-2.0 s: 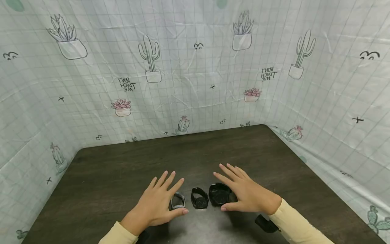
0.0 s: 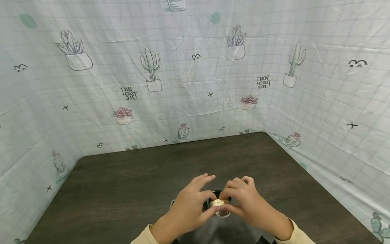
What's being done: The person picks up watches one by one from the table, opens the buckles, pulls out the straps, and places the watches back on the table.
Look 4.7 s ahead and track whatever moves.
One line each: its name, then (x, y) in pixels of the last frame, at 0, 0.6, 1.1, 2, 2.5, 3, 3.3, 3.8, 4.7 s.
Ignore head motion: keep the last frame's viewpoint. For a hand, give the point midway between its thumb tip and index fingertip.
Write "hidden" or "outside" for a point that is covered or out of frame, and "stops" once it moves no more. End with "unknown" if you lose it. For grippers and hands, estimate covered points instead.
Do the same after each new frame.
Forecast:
cream strap watch: (220, 207) (213, 207) (213, 207) (214, 210) (212, 209) (212, 210) (210, 210) (211, 213) (210, 215)
left hand: (220, 205) (215, 205) (214, 205) (216, 208) (213, 204) (211, 201) (213, 206) (215, 208) (211, 208)
right hand: (223, 208) (217, 208) (217, 208) (215, 212) (215, 210) (215, 209) (212, 210) (212, 211) (210, 213)

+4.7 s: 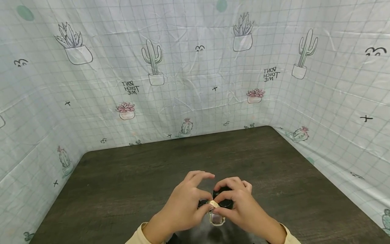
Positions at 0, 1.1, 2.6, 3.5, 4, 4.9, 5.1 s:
cream strap watch: (216, 213) (218, 213) (207, 210) (204, 208) (209, 202) stops
left hand: (216, 206) (217, 204) (211, 196) (206, 192) (210, 201) (208, 206) (208, 206)
right hand: (216, 212) (216, 211) (208, 202) (206, 202) (210, 199) (217, 195) (218, 196)

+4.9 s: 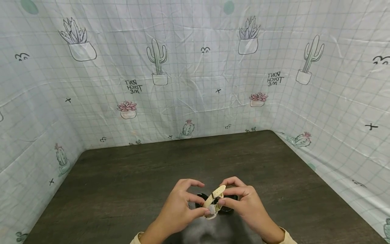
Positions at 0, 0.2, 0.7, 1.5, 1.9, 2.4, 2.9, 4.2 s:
cream strap watch: (213, 203) (214, 204) (217, 207) (212, 210) (212, 205) (218, 210) (247, 207) (250, 196)
left hand: (212, 211) (212, 210) (215, 209) (213, 211) (209, 209) (211, 205) (236, 197) (223, 195)
right hand: (221, 199) (222, 200) (220, 204) (218, 205) (226, 194) (233, 193) (260, 188) (258, 178)

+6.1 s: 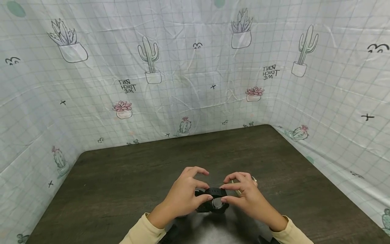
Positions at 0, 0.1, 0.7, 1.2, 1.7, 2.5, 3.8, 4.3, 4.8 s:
large black sports watch: (217, 200) (217, 200) (215, 198) (213, 204) (213, 200) (212, 207) (215, 196) (215, 196) (218, 201)
left hand: (214, 195) (214, 195) (212, 192) (211, 189) (216, 187) (214, 193) (209, 197) (212, 199) (215, 201)
right hand: (223, 196) (222, 195) (221, 194) (222, 198) (212, 193) (212, 200) (215, 191) (215, 194) (221, 197)

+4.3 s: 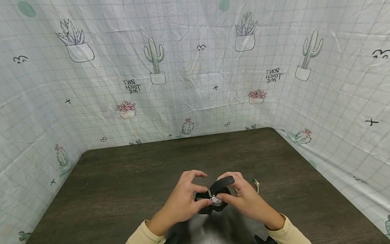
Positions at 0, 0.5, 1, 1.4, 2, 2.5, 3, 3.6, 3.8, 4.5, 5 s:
large black sports watch: (218, 197) (221, 201) (219, 202) (217, 197) (218, 198) (217, 194) (215, 196) (215, 196) (214, 196) (210, 197) (210, 199)
right hand: (219, 194) (224, 197) (225, 193) (222, 191) (219, 193) (215, 192) (219, 187) (215, 197) (215, 197) (213, 197) (210, 199)

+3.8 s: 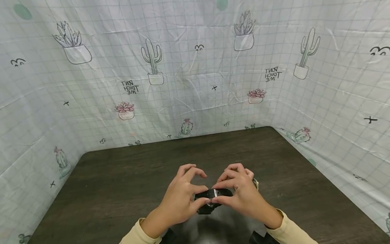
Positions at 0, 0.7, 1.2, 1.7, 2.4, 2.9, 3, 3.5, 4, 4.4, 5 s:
large black sports watch: (213, 197) (209, 198) (209, 200) (208, 200) (207, 201) (205, 200) (205, 201) (208, 205) (206, 202) (210, 201) (211, 208)
left hand: (213, 198) (207, 198) (210, 199) (209, 200) (207, 201) (206, 200) (206, 200) (209, 202) (208, 202) (208, 202) (211, 207)
right hand: (214, 198) (212, 198) (209, 200) (210, 200) (209, 202) (210, 199) (210, 200) (211, 203) (226, 197) (223, 201) (218, 206)

